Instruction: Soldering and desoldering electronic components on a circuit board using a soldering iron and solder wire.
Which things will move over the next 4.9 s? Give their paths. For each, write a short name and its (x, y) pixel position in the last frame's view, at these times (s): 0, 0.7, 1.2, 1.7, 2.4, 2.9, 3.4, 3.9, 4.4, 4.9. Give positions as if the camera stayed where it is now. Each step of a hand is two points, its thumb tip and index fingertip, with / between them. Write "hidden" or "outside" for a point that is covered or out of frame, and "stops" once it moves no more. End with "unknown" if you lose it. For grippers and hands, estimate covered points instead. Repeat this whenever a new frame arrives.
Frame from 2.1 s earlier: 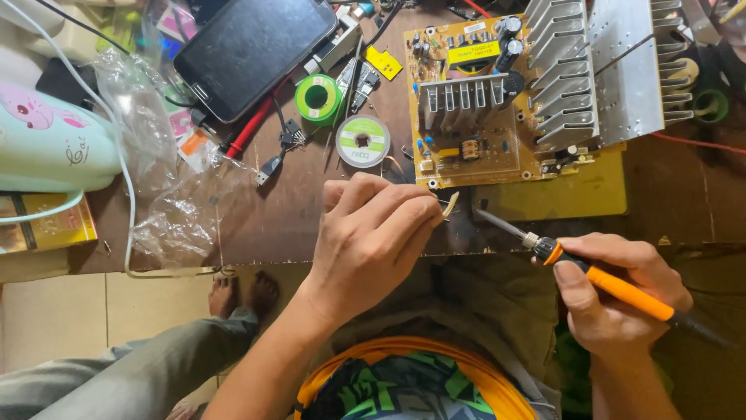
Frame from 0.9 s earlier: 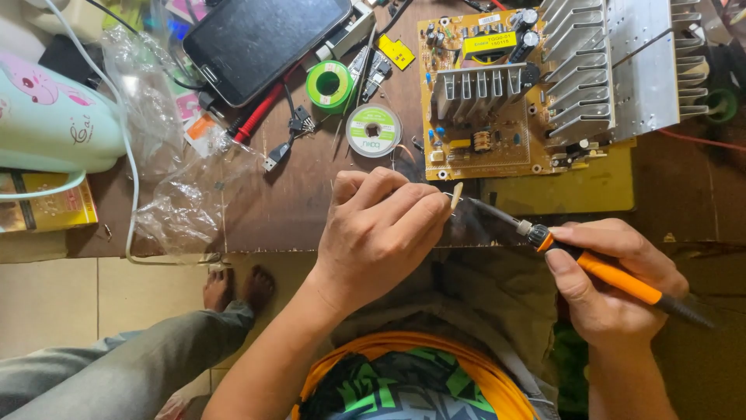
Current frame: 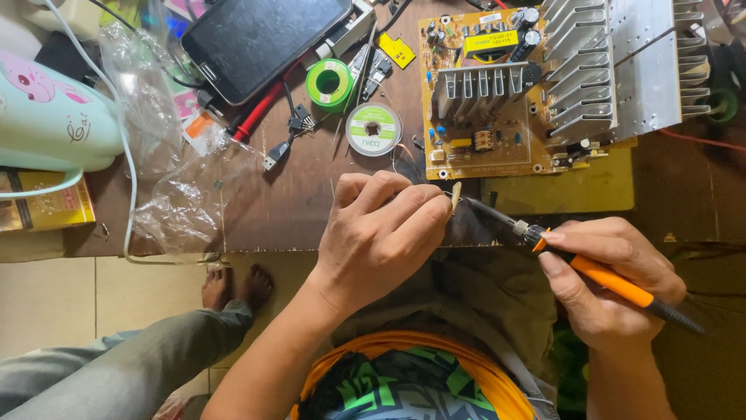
left hand: (436, 191)/(434, 214) (436, 191)/(436, 212) (437, 190)/(435, 213) (436, 189)/(434, 212) (438, 187)/(436, 212) (434, 186)/(432, 215) (436, 191)/(429, 218) (444, 200)/(435, 214) (435, 206)/(429, 218) (434, 210)/(427, 215)

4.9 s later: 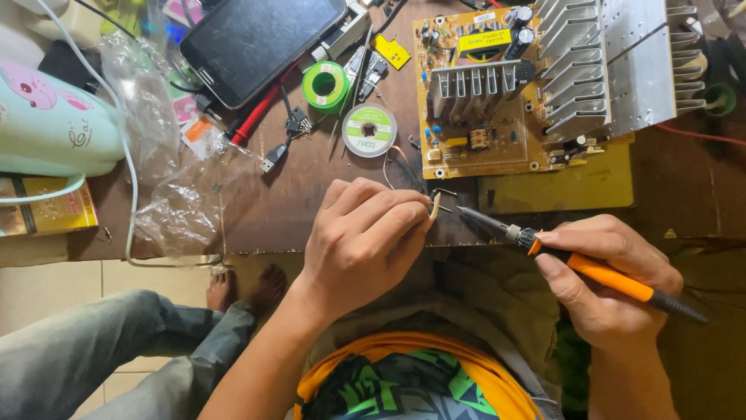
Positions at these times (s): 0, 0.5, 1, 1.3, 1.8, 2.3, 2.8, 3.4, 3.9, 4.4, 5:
orange and black soldering iron: (574, 260) (571, 259) (567, 261) (566, 261) (566, 261) (565, 261) (565, 262) (565, 262) (564, 262) (565, 263) (603, 267)
right hand: (542, 257)/(549, 237) (541, 253)/(549, 234) (536, 258)/(543, 236) (536, 256)/(543, 237) (534, 257)/(541, 237) (533, 257)/(539, 237) (532, 259)/(538, 239) (533, 259)/(538, 240) (533, 259)/(538, 239) (533, 258)/(539, 239) (578, 265)/(584, 239)

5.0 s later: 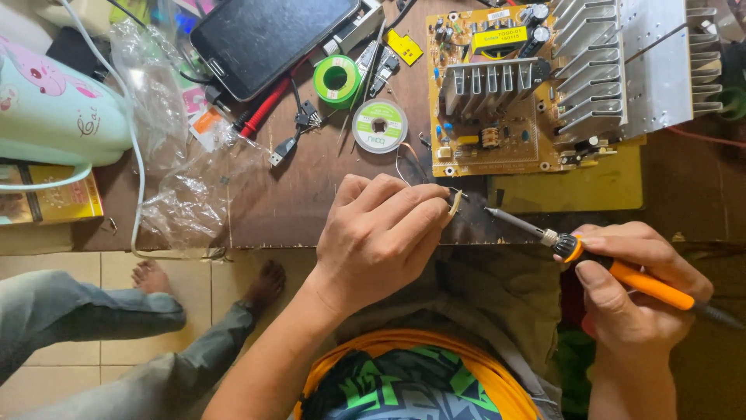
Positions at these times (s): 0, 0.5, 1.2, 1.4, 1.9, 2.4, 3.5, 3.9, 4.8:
orange and black soldering iron: (612, 268) (650, 270) (726, 279) outside (741, 268) (723, 261) outside outside (735, 262)
metal tweezers: (361, 87) (361, 87) (361, 87) (361, 87) (382, 40) (194, 54) (302, 181) (361, 198) (433, 165)
left hand: (448, 203)/(439, 213) (425, 203)/(420, 210) (280, 119)/(277, 127) (359, 83)/(331, 78) (371, 45)/(354, 43) outside (312, 168)/(315, 164) (347, 195)/(366, 189) (434, 182)/(437, 161)
right hand: (587, 267)/(593, 240) (624, 270)/(626, 242) (715, 283)/(703, 251) outside/(740, 261) (741, 281)/(734, 250) (725, 275)/(711, 248) outside/(734, 253) outside/(737, 252) (734, 273)/(724, 251)

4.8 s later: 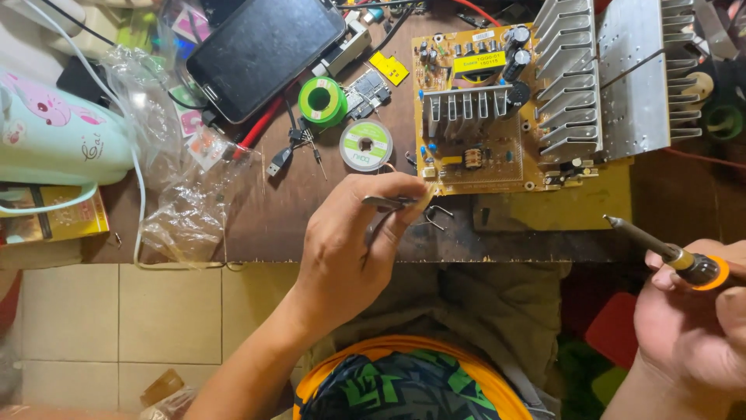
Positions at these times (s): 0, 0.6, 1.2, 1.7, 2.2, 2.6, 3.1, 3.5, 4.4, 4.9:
orange and black soldering iron: (729, 286) (719, 292) (588, 290) (567, 289) (568, 304) (619, 299) (603, 309) (588, 311) (600, 291) (560, 294)
metal tweezers: (394, 204) (391, 221) (417, 290) (406, 293) (396, 273) (404, 351) (401, 358) (389, 300) (465, 345) (468, 329)
small black component with bent leads: (431, 213) (430, 211) (498, 231) (506, 236) (506, 237) (503, 251) (510, 262) (510, 258) (492, 231) (495, 247)
left hand: (412, 207)/(413, 189) (404, 209)/(405, 206) (439, 258)/(418, 267) (436, 265)/(415, 270) (423, 248)/(404, 247) (411, 326)/(408, 331) (406, 335)/(413, 336) (426, 255)/(416, 251) (453, 360)/(462, 353) (452, 402)/(451, 396)
right hand: (727, 298)/(718, 275) (719, 304)/(710, 272) (496, 278)/(556, 268) (503, 247)/(538, 257) (512, 259)/(542, 279) (530, 317)/(597, 271) (524, 284)/(575, 286) (524, 272)/(555, 291) (524, 278)/(575, 278) (496, 280)/(528, 280)

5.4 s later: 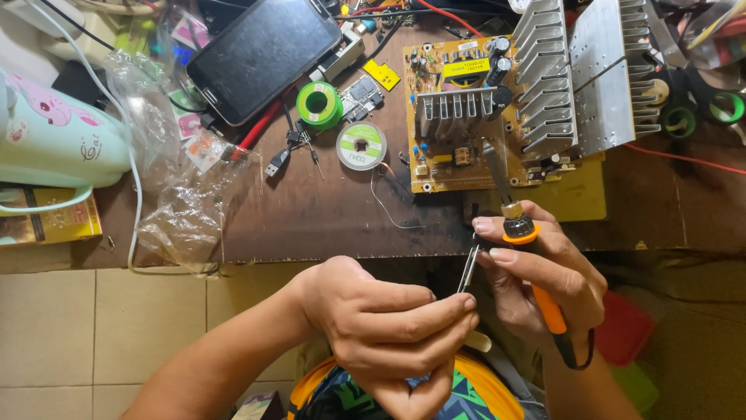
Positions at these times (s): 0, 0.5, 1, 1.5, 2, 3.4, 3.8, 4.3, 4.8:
orange and black soldering iron: (536, 274) (535, 271) (528, 275) (526, 276) (606, 282) (593, 253) (575, 243) (574, 241) (563, 236)
metal tweezers: (459, 299) (397, 287) (400, 288) (400, 285) (391, 199) (511, 87) (513, 105) stops
small black component with bent leads: (479, 239) (474, 238) (470, 245) (470, 247) (460, 196) hidden hidden hidden hidden
left hand: (439, 364)/(440, 365) (389, 293)/(377, 294) (402, 292)/(389, 288) (403, 289)/(391, 288) (409, 183)/(404, 181) (520, 106)/(519, 97) (481, 103)/(524, 113) (491, 106)/(525, 121) (482, 106)/(524, 119)
right hand: (489, 258)/(507, 261) (487, 254)/(504, 256) (484, 257)/(494, 259) (487, 258)/(495, 262) (605, 316)/(590, 269) (579, 242)/(586, 231) (556, 230)/(571, 215) (555, 226)/(573, 215) (540, 220)/(563, 208)

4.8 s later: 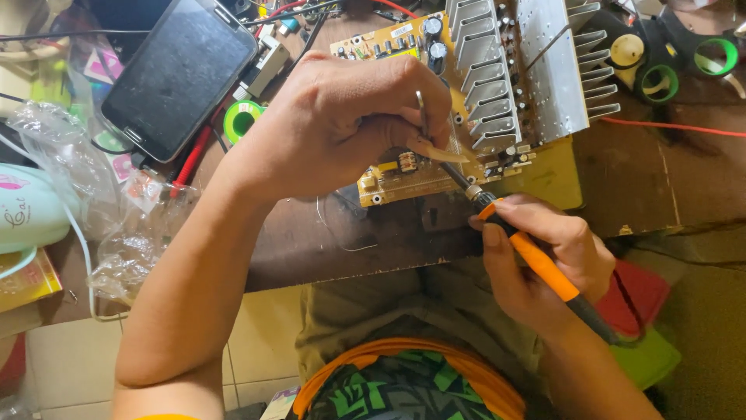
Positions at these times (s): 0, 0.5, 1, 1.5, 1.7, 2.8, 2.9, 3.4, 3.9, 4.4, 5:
left hand: (387, 119)/(430, 132) (387, 116)/(430, 130) (386, 116)/(429, 133) (381, 119)/(429, 132) (383, 117)/(429, 132) (375, 121)/(421, 135) (371, 123)/(421, 134) (379, 124)/(424, 133) (411, 117)/(429, 129) (404, 116)/(429, 126) (400, 116)/(432, 127)
right hand: (493, 225)/(516, 208) (490, 223)/(511, 204) (487, 226)/(511, 204) (489, 222)/(512, 200) (489, 222)/(510, 199) (501, 204)/(486, 197) (503, 203)/(488, 196) (504, 203)/(495, 192) (501, 204)/(486, 198) (498, 206)/(485, 201) (496, 208)/(482, 204)

